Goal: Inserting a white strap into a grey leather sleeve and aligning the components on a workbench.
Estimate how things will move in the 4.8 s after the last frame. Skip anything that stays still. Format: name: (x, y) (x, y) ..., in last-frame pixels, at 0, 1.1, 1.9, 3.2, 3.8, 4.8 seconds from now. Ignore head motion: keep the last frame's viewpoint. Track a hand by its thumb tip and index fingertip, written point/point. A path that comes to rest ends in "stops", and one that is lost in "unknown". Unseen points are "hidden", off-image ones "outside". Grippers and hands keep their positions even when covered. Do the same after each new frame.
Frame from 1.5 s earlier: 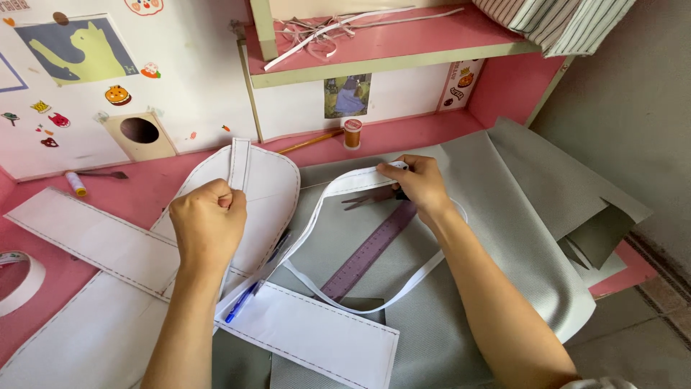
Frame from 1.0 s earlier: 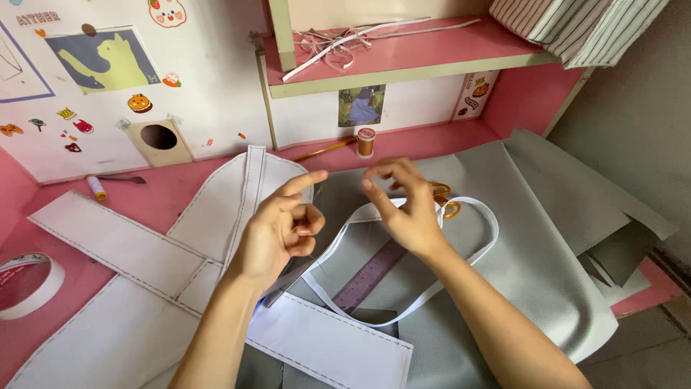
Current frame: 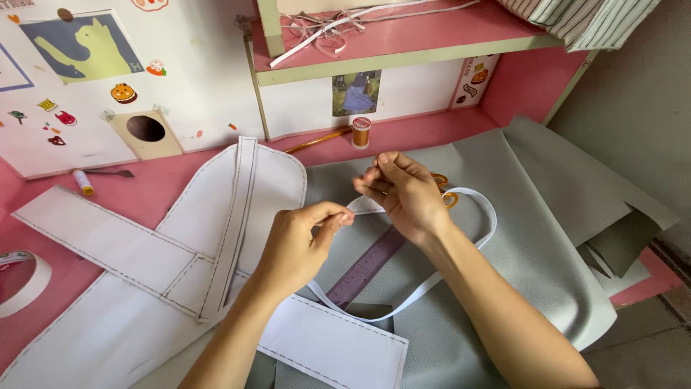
grey leather strip with white backing: (324, 229) (307, 237) (308, 212) (331, 251) (319, 231) (296, 208)
sewing needle with thread: (375, 161) (414, 160) hidden (385, 175) (408, 155) (373, 158)
left hand: (343, 214)/(353, 216) (320, 226)/(314, 224) (309, 212)/(313, 201) (331, 251)/(341, 236) (289, 242)/(296, 229) (300, 206)/(307, 194)
right hand: (381, 155)/(373, 164) (434, 154)/(438, 153) (362, 169)/(363, 181) (369, 177)/(370, 178) (394, 155)/(394, 158) (386, 155)/(372, 166)

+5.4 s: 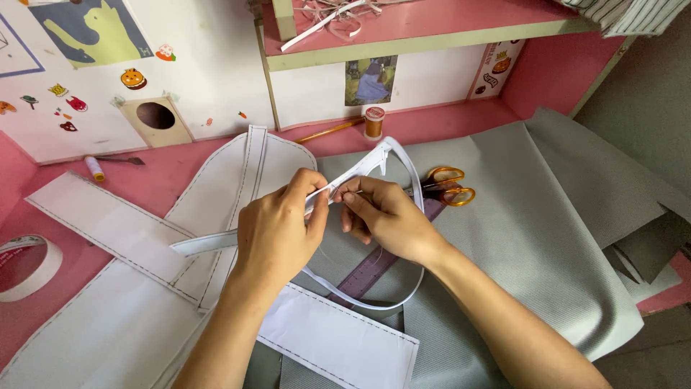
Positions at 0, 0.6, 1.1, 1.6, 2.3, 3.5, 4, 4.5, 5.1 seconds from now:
grey leather strip with white backing: (308, 205) (311, 199) (314, 198) (333, 203) (329, 185) (349, 193) (350, 187) (348, 190) (334, 190)
sewing needle with thread: (343, 193) (340, 190) (338, 192) (355, 196) hidden hidden (336, 193) (339, 198) (328, 203)
left hand: (322, 196)/(320, 191) (326, 190)/(327, 185) (324, 195)/(327, 186) (329, 194)/(341, 192) (321, 191)/(331, 192) (348, 202)/(350, 203) (329, 188)/(327, 192) (328, 186)/(333, 189) (321, 180)/(331, 185)
right hand: (348, 197)/(331, 202) (350, 193)/(333, 201) (346, 198)/(332, 207) (350, 197)/(341, 210) (335, 190)/(333, 211) (363, 201)/(360, 193) (361, 202)/(361, 192) (355, 207)/(356, 198) (343, 206)/(342, 200)

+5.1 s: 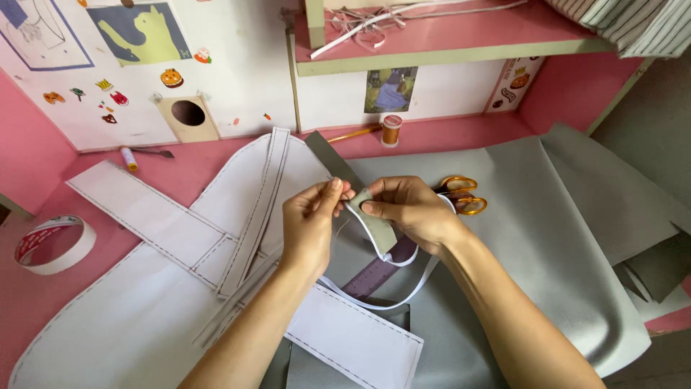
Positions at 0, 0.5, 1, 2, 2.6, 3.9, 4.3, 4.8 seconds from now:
grey leather strip with white backing: (351, 189) (348, 194) (366, 180) (379, 188) (380, 183) (380, 183) (384, 178) (363, 225)
long narrow white strap: (416, 290) (420, 286) (425, 276) (425, 276) (426, 279) (426, 279) (425, 282) (418, 288)
sewing needle with thread: (344, 201) (293, 170) (292, 160) (277, 158) (357, 205) (428, 165) (398, 159) (390, 167)
left hand: (339, 179)/(349, 184) (287, 155)/(298, 159) (289, 158)/(300, 166) (275, 156)/(277, 160) (355, 187)/(370, 190) (328, 172)/(348, 171) (364, 210)/(368, 184) (378, 223)/(363, 229)
right hand: (359, 205)/(358, 200) (362, 219)/(363, 212) (392, 204)/(385, 191) (421, 211)/(419, 177) (350, 222)/(347, 208) (429, 169)/(425, 170) (410, 169)/(402, 166) (398, 169)/(390, 167)

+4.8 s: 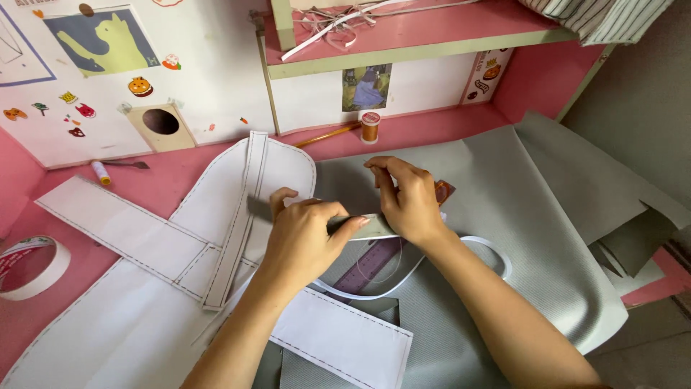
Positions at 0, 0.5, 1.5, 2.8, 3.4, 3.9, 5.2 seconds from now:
grey leather strip with white backing: (343, 225) (334, 210) (338, 189) (345, 233) (321, 202) (320, 211) (329, 209)
long narrow white strap: (402, 282) (401, 276) (398, 275) (397, 273) (384, 273) stops
sewing needle with thread: (368, 164) (397, 136) (421, 125) (391, 135) (378, 151) (337, 200) (341, 195)
left hand: (360, 221)/(346, 228) (328, 207)/(310, 220) (262, 182)/(262, 171) (373, 226)/(377, 229) (312, 203)/(319, 199) (333, 203)/(324, 192) (329, 198)/(329, 196)
right hand: (376, 166)/(368, 165) (410, 146)/(402, 144) (431, 139)/(421, 135) (396, 149)/(385, 146) (383, 166)/(369, 163) (346, 207)/(333, 211) (351, 202)/(337, 206)

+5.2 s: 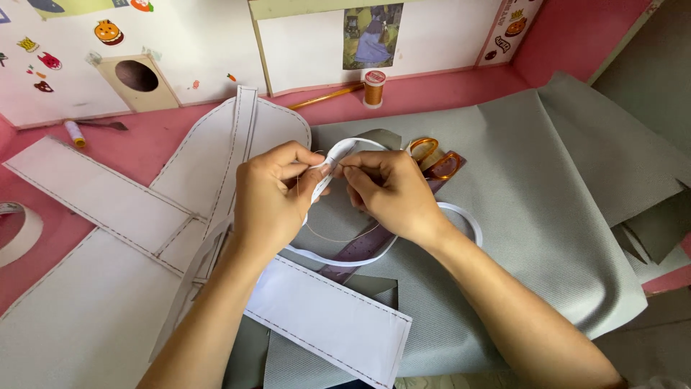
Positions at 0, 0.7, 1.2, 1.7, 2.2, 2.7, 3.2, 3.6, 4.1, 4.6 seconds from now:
grey leather strip with white backing: (321, 182) (312, 151) (296, 150) (313, 160) (310, 163) (311, 164) (309, 166) (314, 179) (321, 189) (312, 196)
sewing needle with thread: (338, 165) (330, 166) (379, 125) (353, 164) (353, 163) (353, 160) (353, 161) (353, 174) (353, 181) (353, 183)
left hand: (324, 168)/(325, 165) (296, 145)/(301, 149) (301, 152)/(310, 162) (332, 175)/(338, 180) (330, 174)/(338, 180) (321, 170)/(340, 176) (318, 164)/(338, 178) (328, 168)/(338, 185) (340, 183)/(345, 186) (344, 191)/(350, 192)
right hand: (349, 173)/(333, 178) (339, 170)/(327, 181) (387, 129)/(378, 117) (360, 156)/(350, 152) (363, 149)/(353, 155) (365, 147)/(354, 153) (363, 150)/(352, 154) (356, 162)/(346, 165) (352, 169)/(348, 166) (354, 170)/(359, 176)

